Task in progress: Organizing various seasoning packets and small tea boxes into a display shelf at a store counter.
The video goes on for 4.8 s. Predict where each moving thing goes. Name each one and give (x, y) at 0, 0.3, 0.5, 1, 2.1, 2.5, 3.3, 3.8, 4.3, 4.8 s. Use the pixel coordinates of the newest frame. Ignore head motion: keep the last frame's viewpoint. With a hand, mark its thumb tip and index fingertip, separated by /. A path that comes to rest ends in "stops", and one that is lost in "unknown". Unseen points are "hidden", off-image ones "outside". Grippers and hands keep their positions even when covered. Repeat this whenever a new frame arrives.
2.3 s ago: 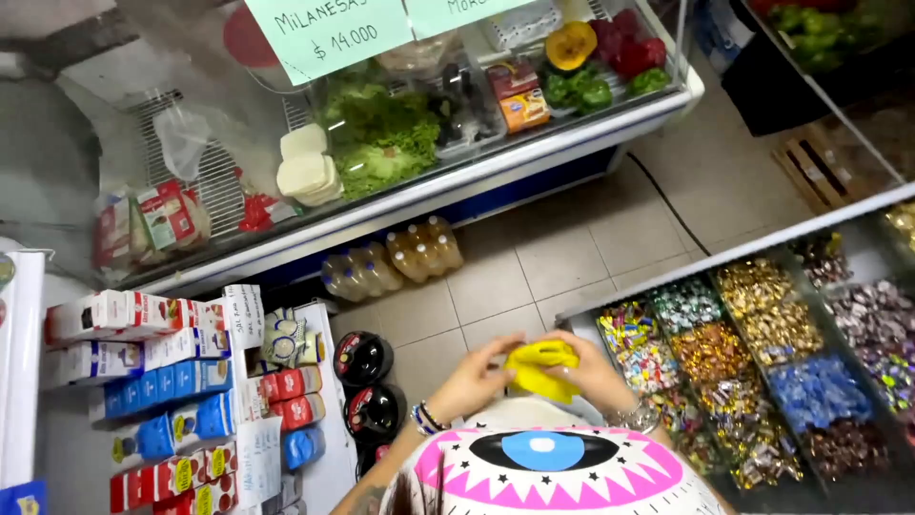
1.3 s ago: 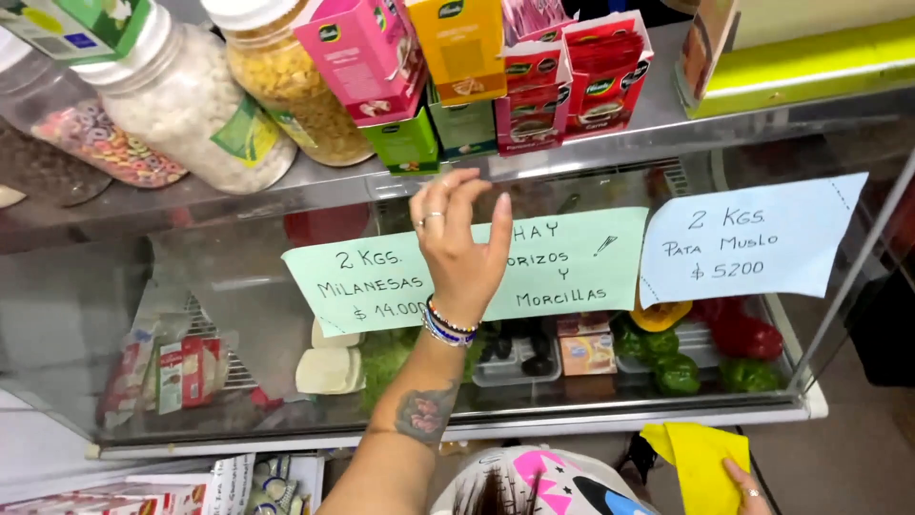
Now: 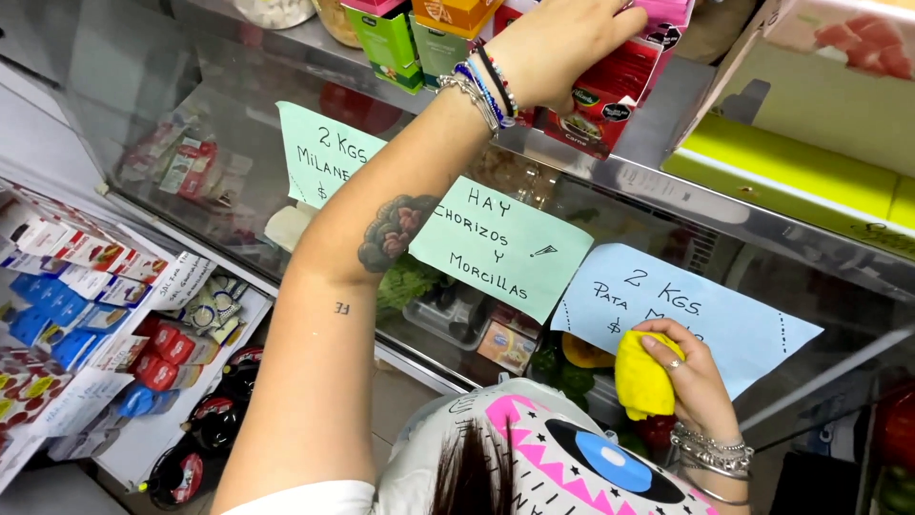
yellow cleaning cloth: (645, 373) (634, 363) (644, 359) (785, 302) (784, 228) (777, 221) (775, 270) (738, 302) (855, 289) (861, 257)
red Carne seasoning box: (603, 94) (601, 105) (627, 134) (840, 193) (801, 107) (777, 113) (753, 114) stops
pink Panceta seasoning box with pink sachets: (666, 14) (666, 14) (666, 14) (666, 14) (666, 14) (666, 14) (643, 17) (683, 108) outside (867, 141)
left hand: (555, 95)/(617, 36) (556, 90)/(621, 41) (568, 142)/(638, 80) (786, 254)/(868, 94) (704, 128)/(715, 94) (694, 134)/(702, 98) (652, 63)/outside (717, 178)/(602, 92) (774, 216)/(773, 168) (772, 211)/(781, 145)
right hand: (645, 338)/(636, 333) (628, 332)/(624, 323) (636, 331)/(640, 317) (760, 256)/(832, 209) (783, 167)/(836, 130) (758, 149)/(807, 147) (771, 206)/(816, 179) (694, 261)/(768, 207) (871, 216)/outside (833, 176)/(876, 192)

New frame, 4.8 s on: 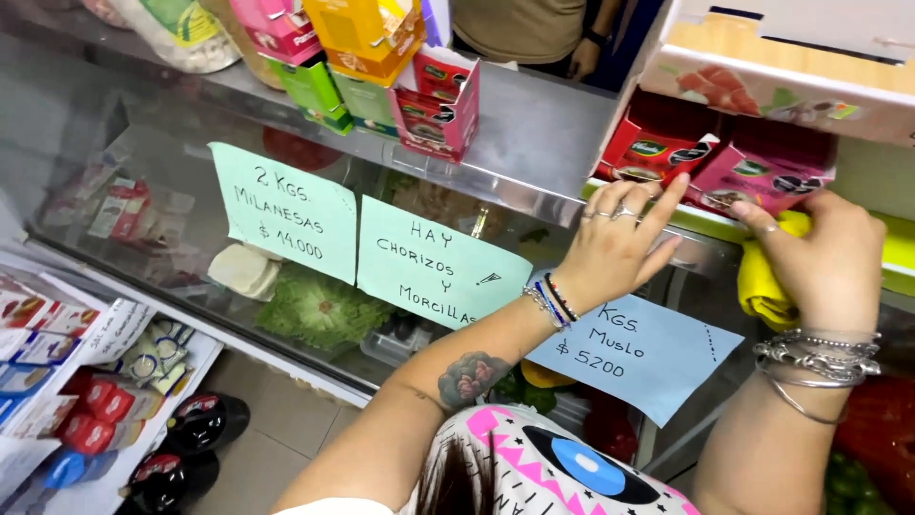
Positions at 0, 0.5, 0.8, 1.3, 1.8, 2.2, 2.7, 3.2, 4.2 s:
yellow cleaning cloth: (765, 276) (762, 325) (635, 326) (479, 180) (536, 327) (593, 409) (570, 431) (559, 428) (649, 417)
pink Panceta seasoning box with pink sachets: (758, 172) (730, 179) stops
dark pink seasoning box with white interior: (436, 104) (436, 104) (436, 104) (427, 101) (502, 235) (578, 317) (531, 366) (510, 354) (635, 330)
yellow-orange tea box: (369, 39) (369, 39) (369, 39) outside (494, 42) (496, 89) (484, 103) stops
bunch of red seasoning sachets: (440, 76) (440, 76) (440, 76) (434, 76) (514, 218) (570, 325) (534, 365) (522, 342) (646, 318)
left hand: (683, 238)/(682, 180) (461, 168)/(424, 152) (377, 93)/(324, 68) outside (453, 73)/(455, 57) (499, 150)/(488, 89) (519, 350)/(526, 334) (542, 309)/(534, 288) (614, 204)/(651, 196)
right hand: (734, 204)/(771, 216) (716, 250)/(757, 207) (607, 279)/(622, 240) (435, 154)/(497, 53) (505, 283)/(552, 234) (574, 365)/(640, 318) (539, 388)/(581, 341) (529, 390)/(574, 329) (619, 373)/(681, 327)

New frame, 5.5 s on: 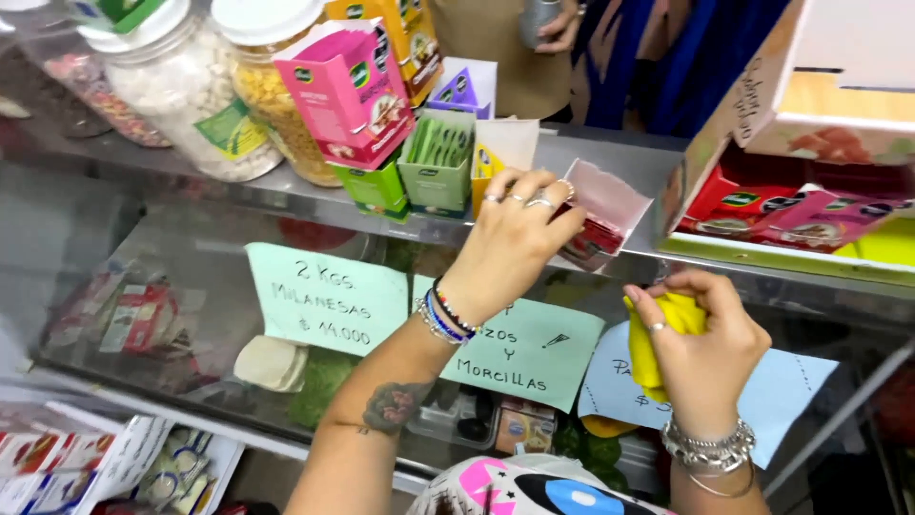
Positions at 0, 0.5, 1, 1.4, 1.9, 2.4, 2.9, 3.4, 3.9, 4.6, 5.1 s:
yellow cleaning cloth: (662, 336) (776, 240) outside stops
dark pink seasoning box with white interior: (600, 217) (593, 212) (609, 211) (610, 198) (609, 195) (592, 195) stops
bunch of red seasoning sachets: (596, 232) (603, 192) (618, 192) (609, 212) (613, 196) (670, 204) (784, 276) (812, 203) (819, 246) (666, 308) (706, 316)
red Carne seasoning sachet: hidden hidden hidden hidden hidden hidden hidden hidden hidden (811, 245) (765, 196)
left hand: (577, 216)/(582, 211) (584, 196)/(594, 186) (571, 187)/(598, 174) (592, 200)/(599, 192) (600, 169)/(605, 168) (611, 169)/(647, 168) (738, 299)/(744, 263) (714, 257)/(720, 232) (715, 283)/(703, 266) (667, 334)/(677, 296) (653, 310)/(702, 301)

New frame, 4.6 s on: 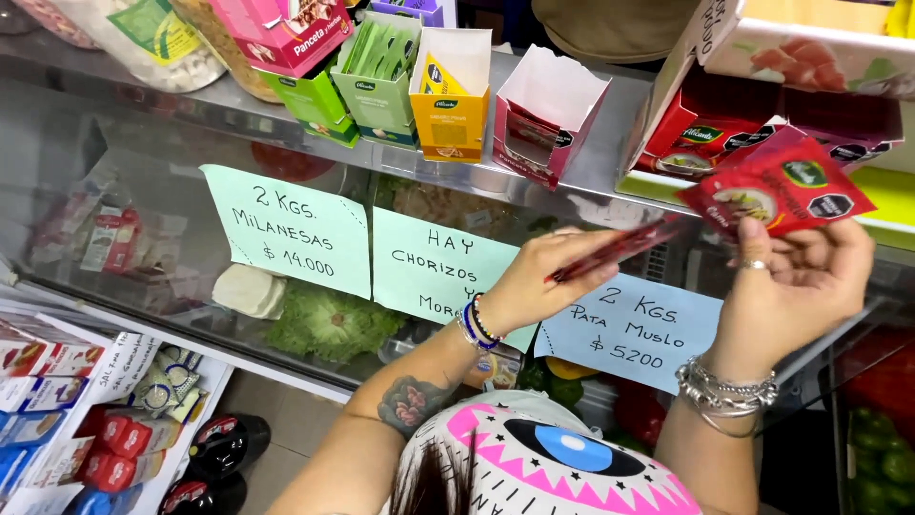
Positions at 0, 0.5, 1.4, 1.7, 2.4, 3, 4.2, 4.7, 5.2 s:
bunch of red seasoning sachets: (615, 250) (656, 261) (717, 229) (723, 227) (695, 227) (698, 228) (635, 272) (625, 242) (645, 262)
red Carne seasoning sachet: (779, 189) (739, 130) (801, 74) (812, 72) (778, 75) (767, 86) hidden hidden hidden
left hand: (612, 277)/(628, 238) (603, 252)/(654, 244) (655, 234)/(682, 221) (661, 233)/(700, 214) (674, 238)/(702, 226) (660, 236)/(707, 217) (613, 272)/(652, 259) (618, 276)/(631, 267) (615, 276)/(606, 258)
right hand: (746, 217)/(813, 217) (738, 144)/(790, 161) (788, 93)/(849, 89) (804, 86)/(847, 88) (777, 98)/(788, 129) (783, 114)/(789, 137) (674, 204)/(699, 136) (641, 271)/(657, 250) (781, 218)/(878, 221)

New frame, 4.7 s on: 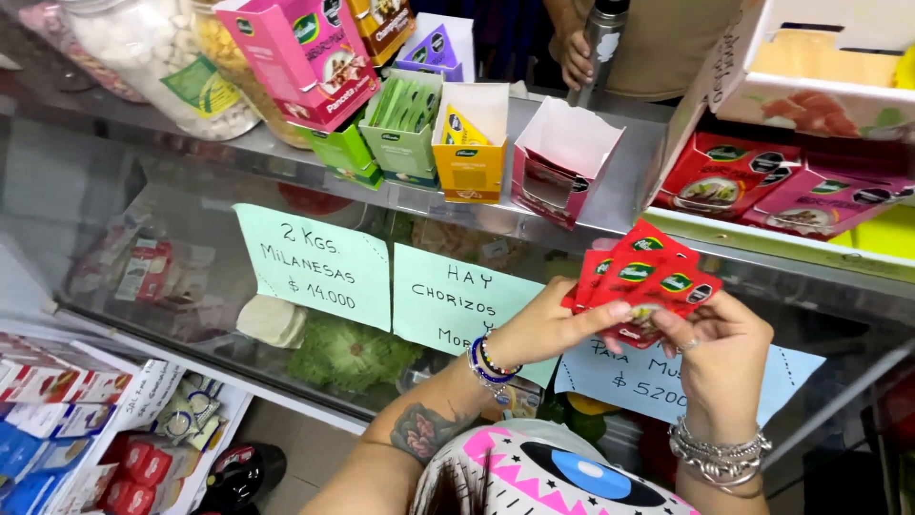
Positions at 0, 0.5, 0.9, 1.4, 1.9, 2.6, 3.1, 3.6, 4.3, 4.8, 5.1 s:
red Carne seasoning box: (719, 175) (719, 175) (719, 175) (707, 157) (755, 150) (750, 199) (782, 307) (662, 391) (591, 429) (593, 446) (598, 440)
bunch of red seasoning sachets: (639, 283) (659, 305) (717, 260) (732, 221) (761, 225) (794, 269) (767, 414) (549, 389) (539, 399) (542, 399) (546, 393)
red Carne seasoning sachet: hidden (799, 262) (870, 280) (813, 250) (835, 246) (825, 275) (861, 360) hidden hidden (653, 353) (645, 340)
left hand: (632, 318)/(645, 307) (630, 319)/(619, 300) (708, 264)/(699, 244) (712, 228)/(693, 224) (762, 227)/(741, 214) (757, 285)/(758, 260) (720, 404)/(718, 385) (541, 403)/(558, 398) (574, 481)/(576, 391) (555, 469)/(580, 403) (556, 464)/(587, 386)
right hand: (656, 311)/(671, 290) (795, 260)/(894, 266) (860, 279)/(895, 264) (824, 259)/(840, 252) (840, 250)/(841, 243) (838, 277)/(798, 224) (784, 320)/(781, 303) (655, 380)/(644, 355) (642, 410)/(645, 419) (648, 360)/(679, 354) (640, 342)/(669, 336)

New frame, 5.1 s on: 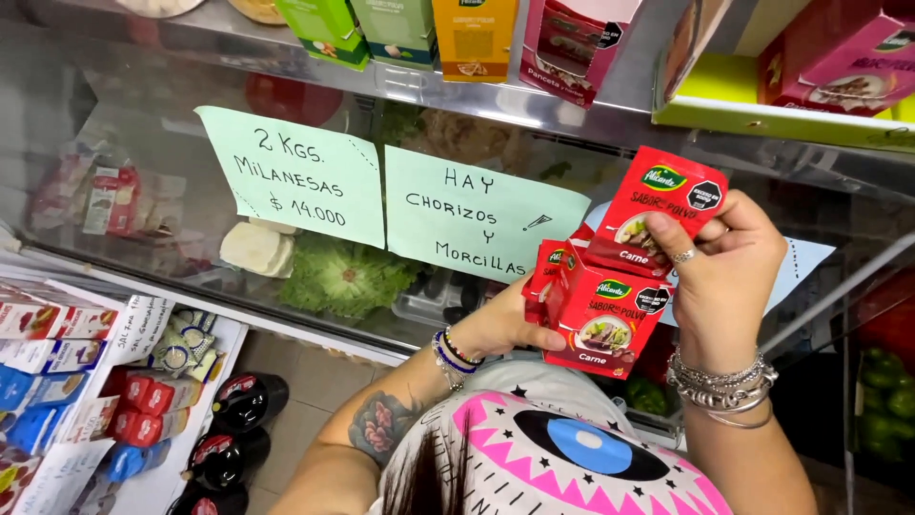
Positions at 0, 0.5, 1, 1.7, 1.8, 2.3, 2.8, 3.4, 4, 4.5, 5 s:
red Carne seasoning box: (608, 312) (609, 300) (611, 310) (611, 313) (606, 315) (603, 258) (627, 259) (609, 375) (599, 357) (611, 311) (606, 328)
bunch of red seasoning sachets: (550, 278) (552, 269) (555, 275) (557, 273) (557, 270) (543, 245) (555, 243) (554, 338) (548, 317) (559, 267) (564, 279)
red Carne seasoning sachet: (659, 212) (670, 198) (664, 210) (639, 248) (633, 259) (612, 223) hidden hidden hidden hidden hidden
red Carne seasoning sachet: hidden hidden hidden hidden hidden hidden hidden (587, 309) (671, 242) (685, 230) (691, 245)
left hand: (562, 341)/(592, 272) (568, 330)/(590, 268) (572, 338)/(595, 271) (566, 324)/(587, 277) (569, 326)/(587, 278) (578, 297)/(585, 239) (595, 308)/(601, 234) (544, 401)/(598, 332) (544, 379)/(586, 312) (566, 333)/(593, 267) (562, 343)/(596, 284)
right hand: (654, 214)/(685, 206) (667, 204)/(695, 188) (665, 213)/(691, 208) (662, 249)/(656, 234) (659, 250)/(652, 239) (585, 312)/(599, 266) (607, 313)/(605, 291) (621, 306)/(620, 295) (737, 215)/(738, 223) (719, 238)/(741, 172) (725, 246)/(712, 183)

